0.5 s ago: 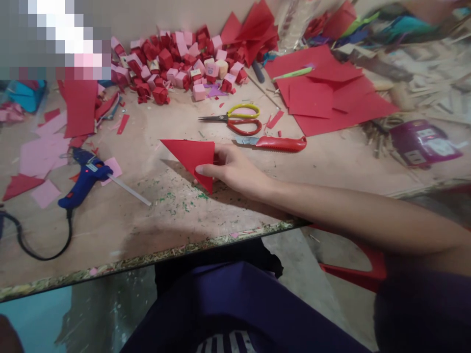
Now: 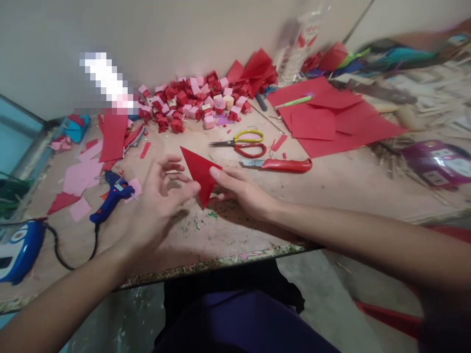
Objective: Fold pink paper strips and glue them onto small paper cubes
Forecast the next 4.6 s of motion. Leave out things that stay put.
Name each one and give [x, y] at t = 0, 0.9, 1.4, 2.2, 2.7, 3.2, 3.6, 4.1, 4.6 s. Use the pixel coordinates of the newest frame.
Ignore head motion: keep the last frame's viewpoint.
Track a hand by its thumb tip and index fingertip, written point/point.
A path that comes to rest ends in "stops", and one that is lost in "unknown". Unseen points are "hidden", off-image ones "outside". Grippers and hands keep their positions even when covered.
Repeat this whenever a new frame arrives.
red paper square: [201, 174] [196, 171] [208, 228] [207, 256] [203, 248] [203, 258] [215, 268] [212, 269] [203, 265]
left hand: [197, 178]/[183, 156] [188, 176]/[184, 167] [189, 250]/[177, 229] [199, 279]/[171, 236] [190, 264]/[203, 264] [209, 267]/[210, 250] [208, 264]/[186, 235] [206, 261]/[203, 248] [196, 257]/[199, 237]
right hand: [206, 168]/[198, 181] [200, 178]/[200, 175] [210, 236]/[210, 226] [212, 252]/[213, 239] [224, 249]/[213, 216] [208, 303]/[194, 250] [206, 280]/[200, 248] [198, 273]/[192, 228] [198, 268]/[198, 254]

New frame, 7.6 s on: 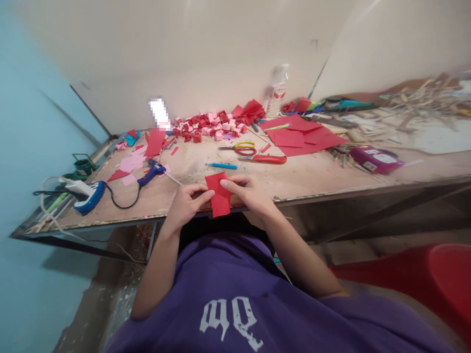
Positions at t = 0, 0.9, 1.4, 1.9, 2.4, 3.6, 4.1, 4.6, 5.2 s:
red paper square: [219, 194] [221, 196] [219, 194] [215, 187] [212, 183] [207, 181] [215, 191] [218, 194] [219, 198]
left hand: [217, 192]/[215, 197] [217, 194]/[216, 200] [214, 191]/[214, 196] [210, 184]/[209, 190] [207, 181]/[206, 188] [202, 178]/[201, 185] [214, 187]/[212, 192] [215, 190]/[214, 195] [216, 194]/[215, 200]
right hand: [219, 181]/[218, 190] [224, 179]/[221, 183] [222, 180]/[218, 184] [218, 184]/[214, 189] [216, 186]/[213, 193] [214, 191]/[214, 199] [215, 189]/[222, 200] [217, 185]/[221, 198] [219, 183]/[222, 196]

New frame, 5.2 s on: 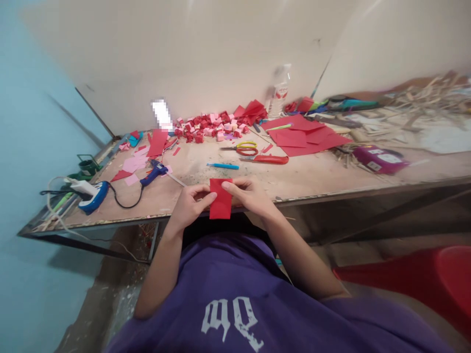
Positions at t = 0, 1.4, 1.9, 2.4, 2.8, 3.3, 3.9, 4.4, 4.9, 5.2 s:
red paper square: [221, 198] [213, 182] [218, 182] [221, 184] [220, 183] [213, 182] [216, 190] [218, 192] [220, 196] [219, 191]
left hand: [217, 194]/[216, 200] [215, 186]/[212, 190] [206, 180]/[204, 184] [214, 183]/[211, 184] [212, 181]/[211, 185] [207, 178]/[205, 180] [203, 176]/[214, 184] [216, 186]/[215, 196] [216, 186]/[215, 197] [217, 183]/[214, 193]
right hand: [220, 183]/[223, 196] [213, 199]/[208, 170] [221, 183]/[217, 177] [221, 183]/[219, 183] [221, 184]/[218, 183] [236, 165]/[217, 181] [221, 183]/[222, 188] [221, 183]/[221, 190] [222, 181]/[221, 190] [220, 185]/[221, 195]

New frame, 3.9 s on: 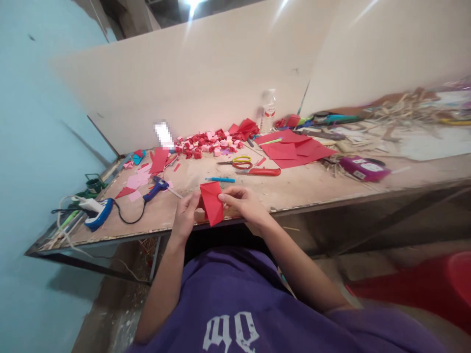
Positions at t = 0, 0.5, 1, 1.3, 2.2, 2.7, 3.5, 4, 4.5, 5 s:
red paper square: [213, 203] [215, 204] [217, 208] [216, 203] [214, 193] [212, 196] [214, 193] [218, 193] [217, 196] [216, 200]
left hand: [200, 190]/[211, 197] [212, 198]/[212, 209] [213, 199]/[213, 210] [213, 196]/[212, 206] [213, 197]/[212, 202] [214, 200]/[213, 202] [208, 198]/[198, 180] [208, 195]/[205, 189] [203, 194]/[199, 190] [191, 187]/[200, 184]
right hand: [217, 196]/[218, 200] [217, 196]/[217, 202] [218, 194]/[218, 203] [216, 197]/[218, 207] [218, 194]/[223, 207] [215, 196]/[214, 190] [223, 192]/[215, 182] [220, 194]/[215, 188] [222, 193]/[217, 188] [223, 198]/[215, 193]

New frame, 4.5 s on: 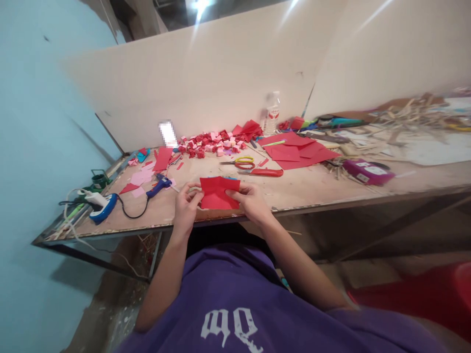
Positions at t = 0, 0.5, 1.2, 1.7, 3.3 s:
red paper square: [219, 193] [218, 197] [216, 204] stops
left hand: [206, 191]/[202, 188] [194, 183]/[203, 181] [214, 196]/[203, 176] [213, 193]/[212, 201] [211, 193]/[211, 204]
right hand: [224, 191]/[219, 186] [225, 195]/[217, 190] [215, 200]/[214, 201] [216, 198]/[219, 203] [215, 202]/[218, 209]

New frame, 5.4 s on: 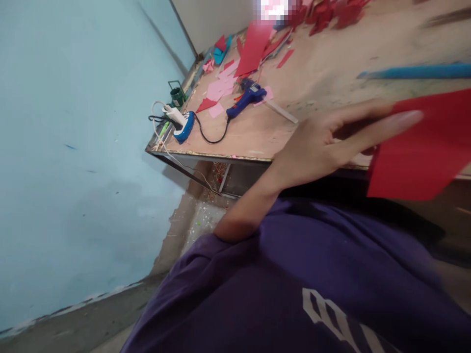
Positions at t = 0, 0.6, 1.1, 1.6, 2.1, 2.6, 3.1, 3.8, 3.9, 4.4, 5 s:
red paper square: [418, 145] [450, 134] [451, 152] [448, 159] [459, 163] [454, 162] [446, 162] [443, 162] [445, 163] [436, 155] [436, 136]
left hand: [403, 119]/[412, 138] [415, 118]/[412, 126] [461, 111]/[431, 138] [458, 117]/[423, 144] outside/[421, 146] outside/[431, 142] [464, 119]/[425, 146] [465, 119]/[424, 145] [464, 120]/[425, 146] [446, 112]/[413, 138] [432, 95]/[395, 131]

